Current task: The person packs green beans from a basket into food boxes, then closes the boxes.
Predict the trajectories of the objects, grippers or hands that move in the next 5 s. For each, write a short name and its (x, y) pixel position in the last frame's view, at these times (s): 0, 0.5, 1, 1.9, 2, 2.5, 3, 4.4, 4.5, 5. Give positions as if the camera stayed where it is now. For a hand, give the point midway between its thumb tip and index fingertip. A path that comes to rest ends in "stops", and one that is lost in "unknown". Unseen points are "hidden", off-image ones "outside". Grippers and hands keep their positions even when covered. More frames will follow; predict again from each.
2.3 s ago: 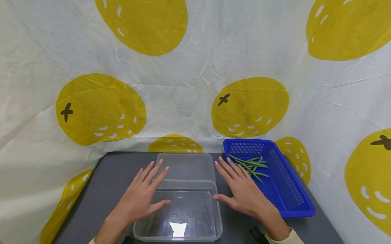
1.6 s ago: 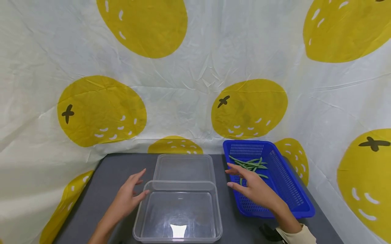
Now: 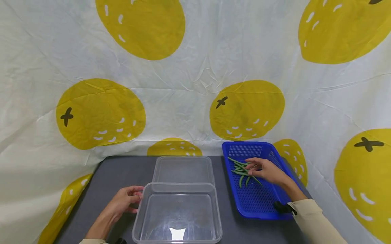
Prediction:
green bean: (246, 170) (246, 170) (246, 170) (248, 170) (248, 170) (251, 170) (250, 168) (227, 172) (225, 173) (212, 183)
right hand: (251, 168) (252, 168) (254, 170) (256, 173) (256, 173) (256, 173) (254, 171) (231, 176) (229, 177) (217, 187)

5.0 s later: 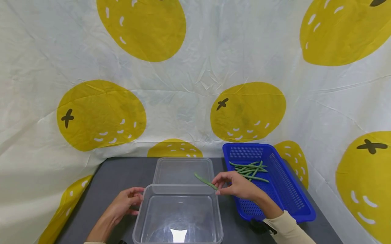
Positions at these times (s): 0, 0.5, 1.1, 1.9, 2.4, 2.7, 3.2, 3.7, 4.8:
green bean: (214, 187) (200, 200) (187, 230) stops
right hand: (218, 190) (204, 204) (197, 208) (224, 185) (236, 176) (243, 172) (248, 173) (254, 175) (258, 181)

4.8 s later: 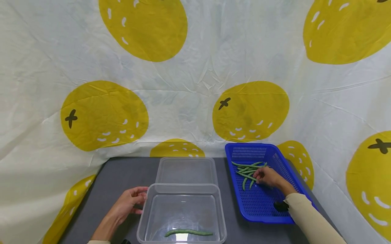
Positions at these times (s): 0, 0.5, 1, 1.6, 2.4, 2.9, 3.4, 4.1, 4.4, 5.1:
green bean: (254, 179) (254, 179) (253, 178) (252, 175) (246, 174) (239, 175) (233, 180) (218, 188) (209, 194) (196, 205)
right hand: (261, 181) (260, 181) (258, 180) (256, 177) (250, 176) (244, 178) (235, 182) (221, 190) (214, 197) (202, 209)

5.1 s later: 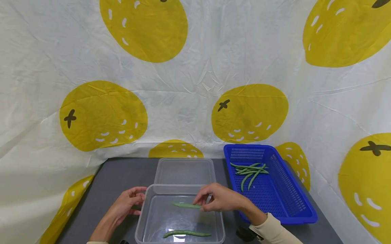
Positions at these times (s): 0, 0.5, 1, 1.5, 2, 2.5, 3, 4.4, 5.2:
green bean: (195, 206) (183, 226) stops
green bean: (256, 175) (256, 175) (256, 175) (256, 175) (256, 175) (256, 175) (256, 175) (254, 177) (248, 173)
right hand: (201, 210) (202, 204) (213, 195) (226, 183) (238, 174) (248, 173) (255, 174) (258, 179) (253, 175)

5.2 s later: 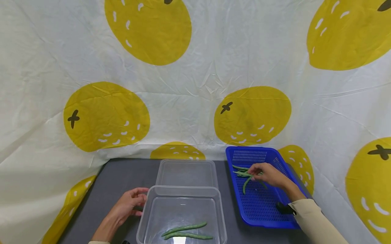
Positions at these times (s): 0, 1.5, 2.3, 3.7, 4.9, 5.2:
green bean: (251, 176) (222, 186) (207, 195) (197, 210) stops
right hand: (255, 177) (225, 187) (209, 197) (246, 176) (254, 184) (254, 186)

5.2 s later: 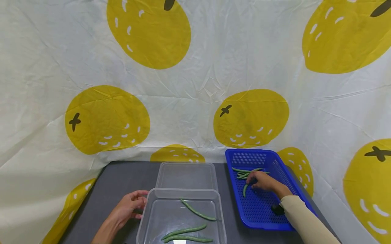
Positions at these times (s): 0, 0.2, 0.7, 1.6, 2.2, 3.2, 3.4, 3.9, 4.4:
green bean: (252, 180) (253, 183) (253, 184) (253, 180) (249, 174) (229, 184) (223, 189) (205, 196) (192, 221)
right hand: (254, 187) (255, 189) (254, 189) (254, 181) (251, 175) (228, 184) (222, 188) (205, 197) (207, 192)

